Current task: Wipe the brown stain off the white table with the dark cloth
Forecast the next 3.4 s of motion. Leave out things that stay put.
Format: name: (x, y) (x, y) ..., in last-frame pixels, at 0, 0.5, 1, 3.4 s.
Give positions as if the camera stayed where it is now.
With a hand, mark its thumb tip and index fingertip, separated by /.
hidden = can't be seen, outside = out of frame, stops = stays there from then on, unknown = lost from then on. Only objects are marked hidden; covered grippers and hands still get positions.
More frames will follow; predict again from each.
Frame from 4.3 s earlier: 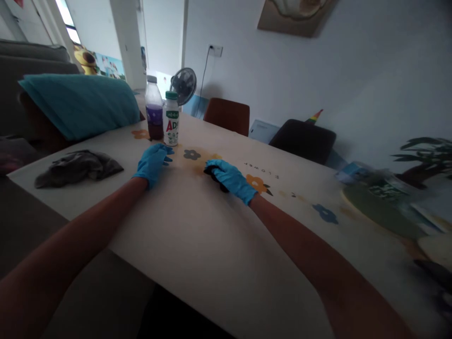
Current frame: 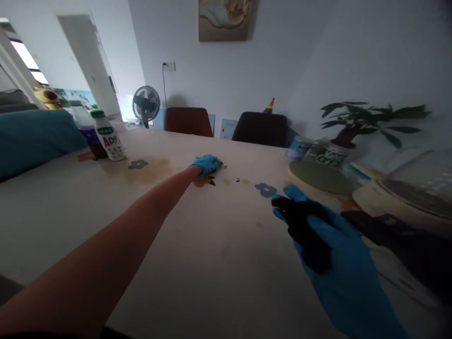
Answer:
grey cloth: (216, 165) (231, 174) (232, 255) (267, 184)
black cloth: (305, 229) (304, 228) (310, 224) (434, 249)
left hand: (220, 164)/(216, 165) (232, 174)/(232, 173) (234, 275)/(250, 254) (292, 176)/(284, 180)
right hand: (298, 206)/(293, 197) (300, 205)/(297, 195) (312, 207)/(305, 195) outside/(439, 213)

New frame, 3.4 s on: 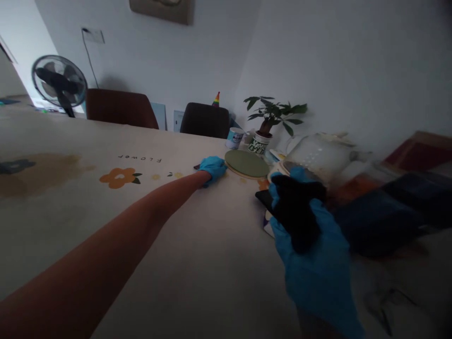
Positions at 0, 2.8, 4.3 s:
grey cloth: (206, 172) (162, 301) (134, 282)
black cloth: (297, 209) (283, 203) (274, 201)
left hand: (224, 163)/(219, 167) (159, 323)/(190, 318) (128, 289)/(146, 286)
right hand: (312, 193)/(300, 180) (293, 193)/(301, 177) (278, 192)/(278, 180)

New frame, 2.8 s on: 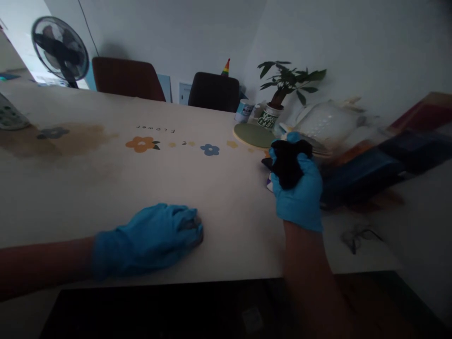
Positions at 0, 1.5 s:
grey cloth: (190, 226) (167, 216)
left hand: (190, 237)/(210, 237) (165, 219)/(176, 220)
right hand: (298, 151)/(308, 136) (285, 153)/(286, 142)

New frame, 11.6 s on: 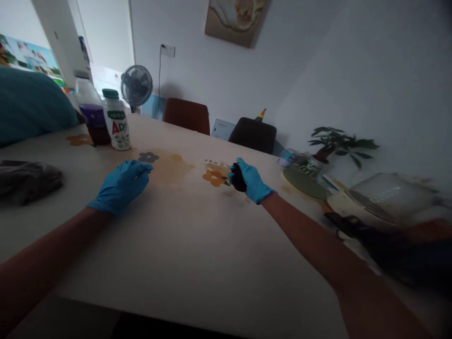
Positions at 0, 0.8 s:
black cloth: (238, 177) (218, 196)
right hand: (233, 155)/(233, 167) (215, 195)/(214, 196)

